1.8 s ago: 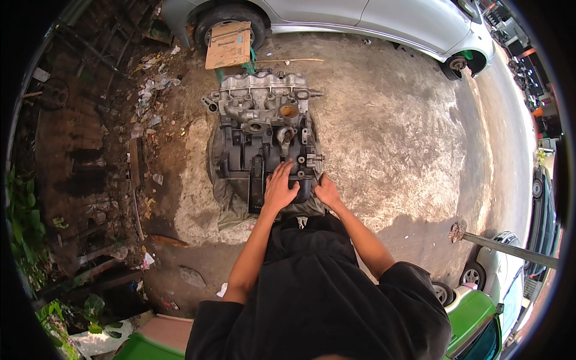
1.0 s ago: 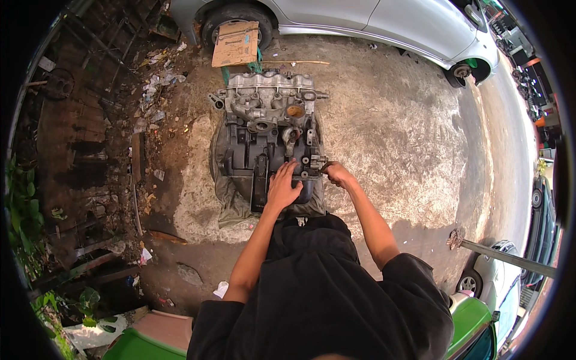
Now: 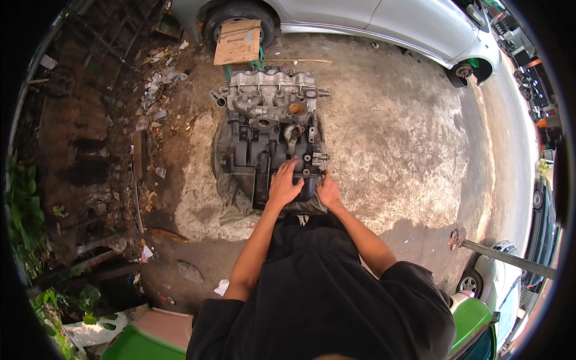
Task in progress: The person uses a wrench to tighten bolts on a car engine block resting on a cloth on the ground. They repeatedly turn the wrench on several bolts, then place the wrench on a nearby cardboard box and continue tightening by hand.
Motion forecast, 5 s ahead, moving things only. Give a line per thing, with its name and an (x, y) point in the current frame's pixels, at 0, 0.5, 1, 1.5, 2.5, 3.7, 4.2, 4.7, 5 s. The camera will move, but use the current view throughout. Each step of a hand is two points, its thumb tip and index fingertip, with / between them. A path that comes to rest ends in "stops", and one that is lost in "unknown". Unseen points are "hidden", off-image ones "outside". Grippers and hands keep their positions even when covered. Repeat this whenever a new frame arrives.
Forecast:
small dark metal wrench: (323, 175) (331, 169) (326, 163) (322, 163) (332, 170) (327, 160) (328, 161) (326, 160) (324, 164)
right hand: (320, 182)/(325, 169) (330, 173)/(329, 171) (325, 164)/(324, 166) (323, 164)/(322, 165) (332, 174)/(329, 173) (326, 161)/(322, 165) (327, 163)/(323, 167) (324, 160)/(321, 165) (322, 166)/(319, 168)

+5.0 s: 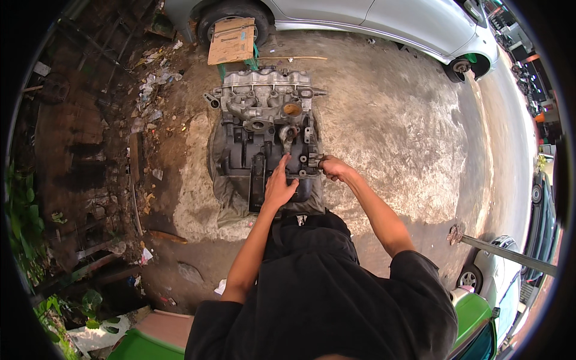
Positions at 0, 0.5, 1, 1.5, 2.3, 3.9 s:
small dark metal wrench: (320, 164) (322, 175) (333, 171) (324, 161) (321, 157) (336, 171)
left hand: (297, 180)/(286, 152) (296, 180)/(287, 154) (296, 180)/(287, 155) (294, 178)/(286, 156) (289, 177)/(280, 156) (293, 194)/(284, 170)
right hand: (319, 166)/(316, 168) (318, 181)/(323, 172) (331, 173)/(328, 172) (325, 160)/(324, 165) (320, 151)/(318, 158) (330, 172)/(330, 169)

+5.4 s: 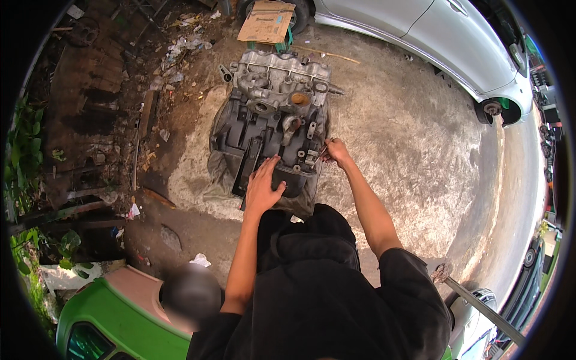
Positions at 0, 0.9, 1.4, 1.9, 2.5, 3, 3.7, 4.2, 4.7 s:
small dark metal wrench: (324, 150) (315, 182) (334, 166) (330, 150) (326, 149) (324, 148) (324, 161) (326, 180) (334, 155)
right hand: (324, 139)/(323, 149) (313, 189)/(315, 184) (333, 163)/(331, 167) (329, 142)/(324, 154) (325, 140)/(322, 150) (323, 138)/(321, 147) (319, 162)/(319, 165) (320, 185)/(323, 181) (333, 150)/(331, 158)

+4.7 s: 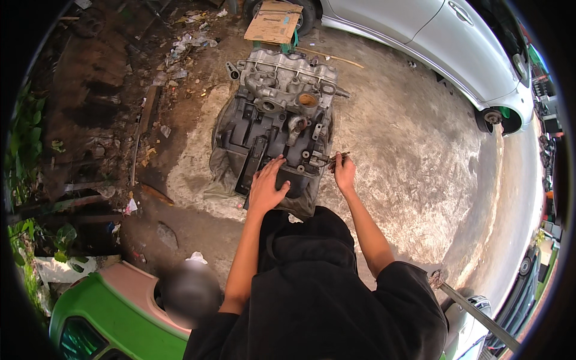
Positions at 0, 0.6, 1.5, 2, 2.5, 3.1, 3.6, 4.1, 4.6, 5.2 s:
small dark metal wrench: (337, 157) (329, 152) (317, 182) (338, 168) (333, 159) (327, 154) (326, 156) (326, 157) (330, 156) (332, 177)
right hand: (337, 153)/(334, 161) (327, 143)/(325, 154) (313, 187)/(317, 181) (337, 169)/(337, 170) (334, 151)/(331, 159) (325, 144)/(324, 153) (325, 145)/(322, 154) (325, 145)/(323, 155) (324, 154)/(325, 157) (328, 178)/(333, 175)

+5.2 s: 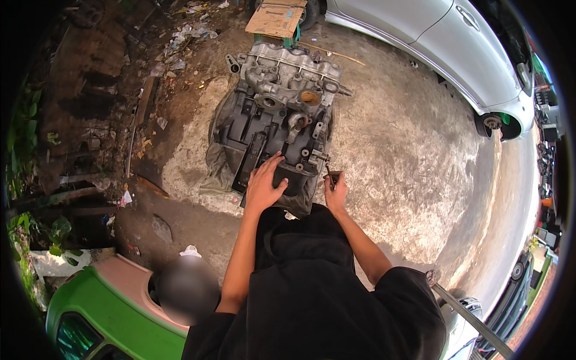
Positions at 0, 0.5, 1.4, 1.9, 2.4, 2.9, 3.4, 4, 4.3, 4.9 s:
small dark metal wrench: (330, 175) (338, 161) (326, 153) (323, 154) (329, 156) (326, 176) (343, 161) (327, 155) stops
right hand: (327, 177)/(331, 174) (336, 160)/(337, 160) (325, 145)/(322, 154) (321, 145)/(319, 153) (323, 158)/(327, 159) (322, 178)/(327, 175) (341, 156)/(339, 159) (325, 146)/(323, 155) (323, 145)/(321, 153) (323, 154)/(324, 154)

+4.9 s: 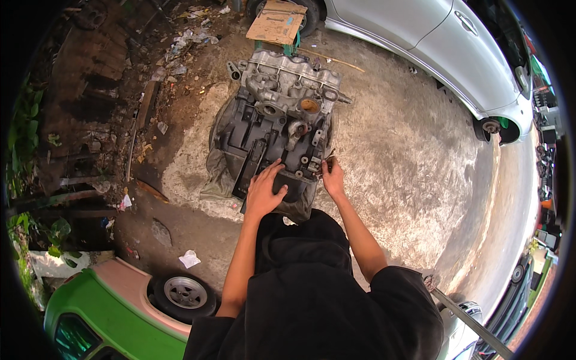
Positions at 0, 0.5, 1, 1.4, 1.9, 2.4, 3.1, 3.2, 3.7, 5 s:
small dark metal wrench: (328, 160) (321, 183) (324, 185) (343, 196) (348, 204) (379, 205) (342, 196) hidden hidden hidden
left hand: (284, 189)/(282, 165) (284, 189)/(282, 165) (284, 189)/(282, 166) (283, 187)/(284, 165) (303, 224)/(307, 202) (344, 222)/(338, 203) (344, 211)/(336, 200) (333, 203)/(326, 193) (328, 200)/(320, 194) (361, 223)/(347, 210)
right hand: (322, 161)/(324, 161) (316, 192)/(320, 184) (321, 192)/(322, 184) (340, 197)/(341, 190) (346, 205)/(346, 198) (377, 207)/(374, 202) (341, 198)/(341, 194) (326, 197)/(327, 190) (319, 194)/(320, 186) (373, 202)/(369, 200)

